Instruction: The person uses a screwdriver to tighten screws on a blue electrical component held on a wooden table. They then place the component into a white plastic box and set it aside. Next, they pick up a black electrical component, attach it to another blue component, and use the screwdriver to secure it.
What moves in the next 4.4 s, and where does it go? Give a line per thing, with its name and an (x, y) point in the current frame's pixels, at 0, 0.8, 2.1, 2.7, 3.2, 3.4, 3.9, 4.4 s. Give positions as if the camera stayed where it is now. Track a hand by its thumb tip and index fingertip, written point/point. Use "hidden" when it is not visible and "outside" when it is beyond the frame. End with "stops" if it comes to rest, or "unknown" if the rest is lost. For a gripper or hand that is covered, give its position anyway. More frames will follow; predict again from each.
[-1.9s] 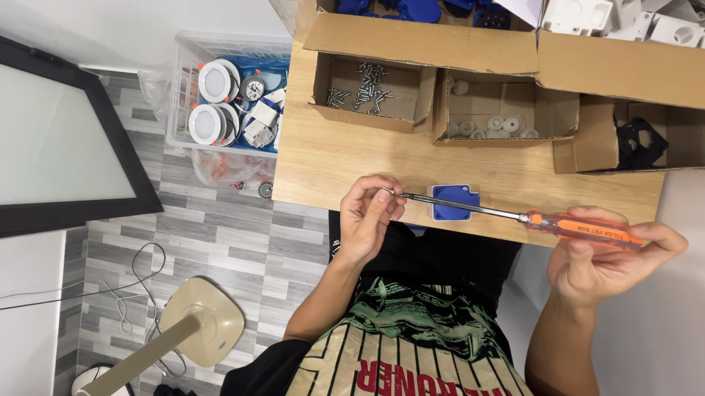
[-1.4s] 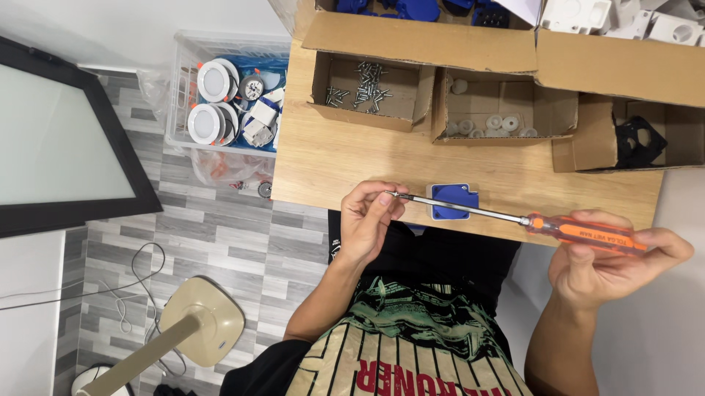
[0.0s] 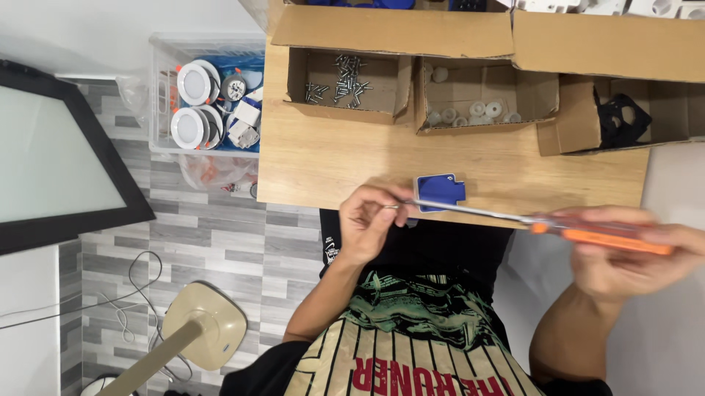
orange-handled screwdriver: (542, 225) (540, 223) (568, 203) (532, 203) (536, 213) (531, 211) (539, 216) (539, 213)
small silver screw: (392, 206) (384, 198) (461, 203) (466, 197) stops
left hand: (395, 215)/(396, 209) (387, 206)/(388, 201) (434, 216)/(448, 172) (444, 221)/(450, 175) stops
right hand: (580, 251)/(648, 245) (587, 248)/(649, 243) (620, 224)/(690, 175) (519, 233)/(570, 180) (543, 247)/(568, 202) (507, 244)/(561, 205) (533, 255)/(567, 195) (554, 243)/(559, 194)

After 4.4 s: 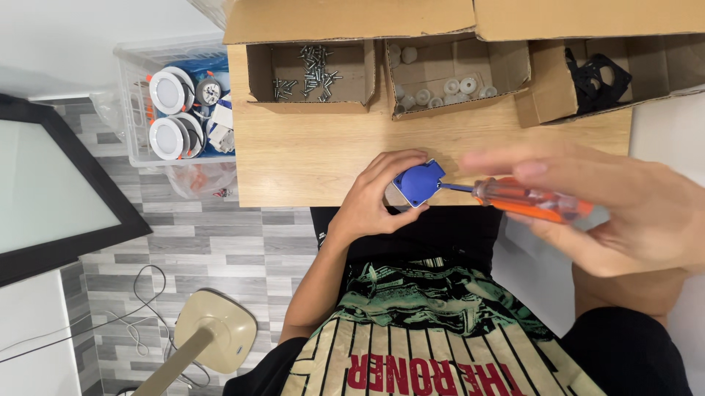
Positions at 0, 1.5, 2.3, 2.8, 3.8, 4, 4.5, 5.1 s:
orange-handled screwdriver: (509, 195) (502, 189) (502, 198) (502, 196) (503, 187) (500, 192) (497, 192) (493, 196)
right hand: (530, 223)/(521, 175) (473, 216)/(531, 170) (477, 243)/(514, 183) (472, 224)/(520, 180) (516, 216)/(520, 172) (499, 219)/(503, 174) (523, 213)/(510, 188) (516, 217)/(519, 187)

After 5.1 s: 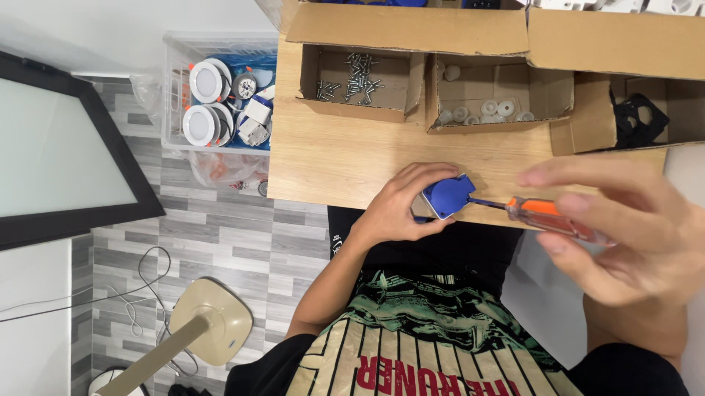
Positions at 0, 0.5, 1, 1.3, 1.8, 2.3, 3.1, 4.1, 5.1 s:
orange-handled screwdriver: (533, 212) (526, 213) (524, 216) (525, 204) (543, 172) (454, 84) (448, 83) (518, 271) (523, 266)
blue-lidded socket with white base: (446, 198) (446, 198) (446, 198) (444, 196) (443, 181) (445, 181) stops
small silver screw: hidden hidden hidden hidden hidden hidden (345, 63) (386, 232) (407, 251)
left hand: (458, 227)/(459, 181) (458, 227)/(458, 181) (458, 229)/(457, 181) (461, 234)/(452, 180) (466, 215)/(442, 168) (466, 215)/(442, 168) (463, 216)/(440, 170) (399, 237)/(397, 229) (407, 258)/(411, 252)
right hand: (552, 235)/(563, 205) (509, 236)/(562, 211) (539, 232)/(563, 215) (527, 232)/(561, 200) (517, 184)/(553, 159) (463, 103)/(517, 90) (465, 95)/(525, 94) (562, 309)/(618, 306) (565, 287)/(601, 278)

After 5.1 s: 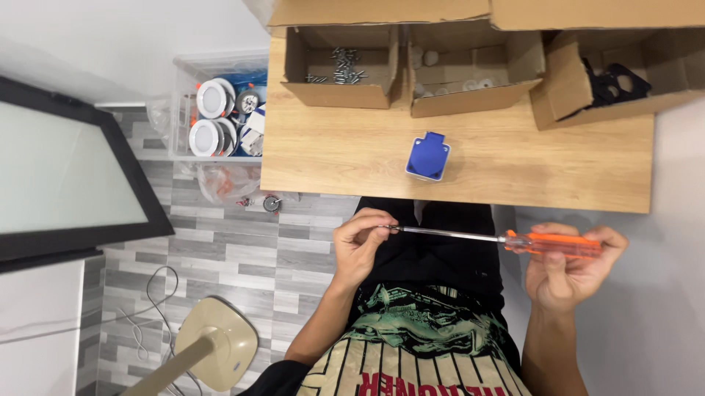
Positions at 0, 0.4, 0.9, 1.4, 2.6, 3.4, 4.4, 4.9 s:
orange-handled screwdriver: (511, 241) (518, 253) (533, 251) (580, 209) (505, 125) (501, 138) (501, 147) (497, 146)
blue-lidded socket with white base: (427, 157) (427, 157) (427, 157) (420, 164) (422, 169) stops
small silver screw: (389, 227) (394, 236) (399, 252) (438, 232) (439, 176) stops
left hand: (389, 234)/(394, 228) (394, 244)/(400, 237) (400, 259)/(403, 257) (426, 200)/(444, 157) (435, 205)/(439, 154) (437, 207)/(436, 160) stops
right hand: (554, 257)/(591, 246) (559, 276)/(601, 264) (587, 272)/(634, 236) (665, 215)/outside (474, 142)/(536, 63) (460, 167)/(531, 85) (488, 172)/(522, 103) (507, 164)/(509, 104)

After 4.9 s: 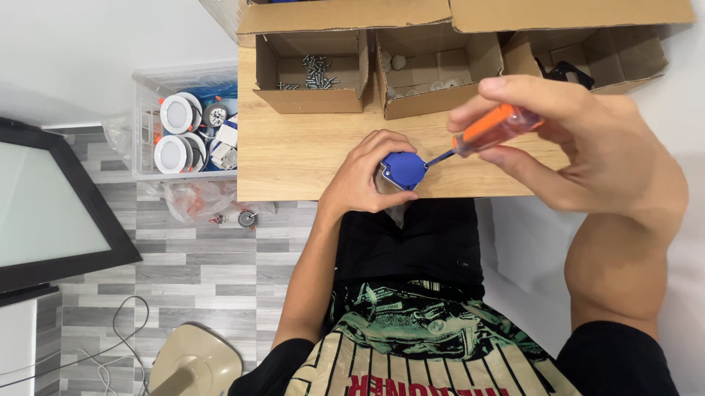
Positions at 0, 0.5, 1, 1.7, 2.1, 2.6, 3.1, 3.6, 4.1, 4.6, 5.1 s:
orange-handled screwdriver: (480, 134) (482, 137) (479, 136) (479, 138) (472, 134) (468, 137) (469, 134) (471, 146) (469, 136) (461, 135) (466, 130)
right hand: (490, 152)/(490, 92) (480, 153)/(486, 90) (441, 164)/(490, 91) (447, 178)/(484, 97) (472, 157)/(480, 90) (441, 181)/(472, 100) (442, 158)/(466, 102) (471, 171)/(470, 115) (480, 148)/(467, 92) (434, 161)/(458, 99) (435, 158)/(467, 96)

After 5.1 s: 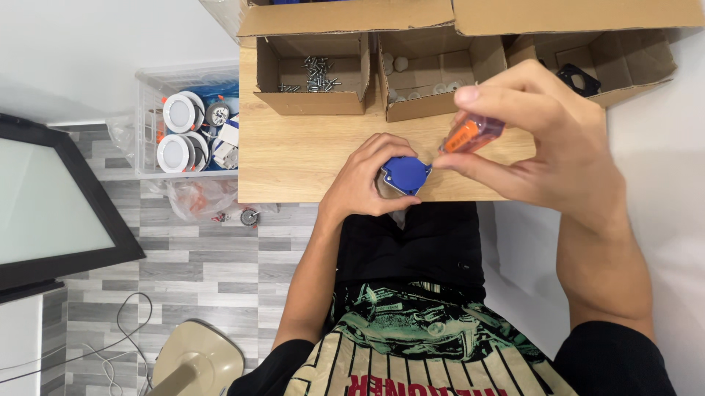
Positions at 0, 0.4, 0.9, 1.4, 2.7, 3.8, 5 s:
orange-handled screwdriver: (465, 137) (466, 149) (469, 140) (514, 150) (422, 66) (506, 226) (533, 222)
small silver screw: hidden hidden hidden hidden (315, 53) (369, 221) (402, 249)
left hand: (425, 210)/(420, 164) (424, 212)/(418, 163) (424, 212)/(418, 158) (422, 217)/(422, 176) (422, 200)/(412, 150) (375, 231)/(372, 222) (402, 261)/(402, 259)
right hand: (434, 164)/(466, 104) (481, 171)/(473, 115) (456, 166)/(483, 95) (552, 173)/(542, 106) (454, 89)/(510, 69) (553, 247)/(603, 231) (582, 223)/(625, 188)

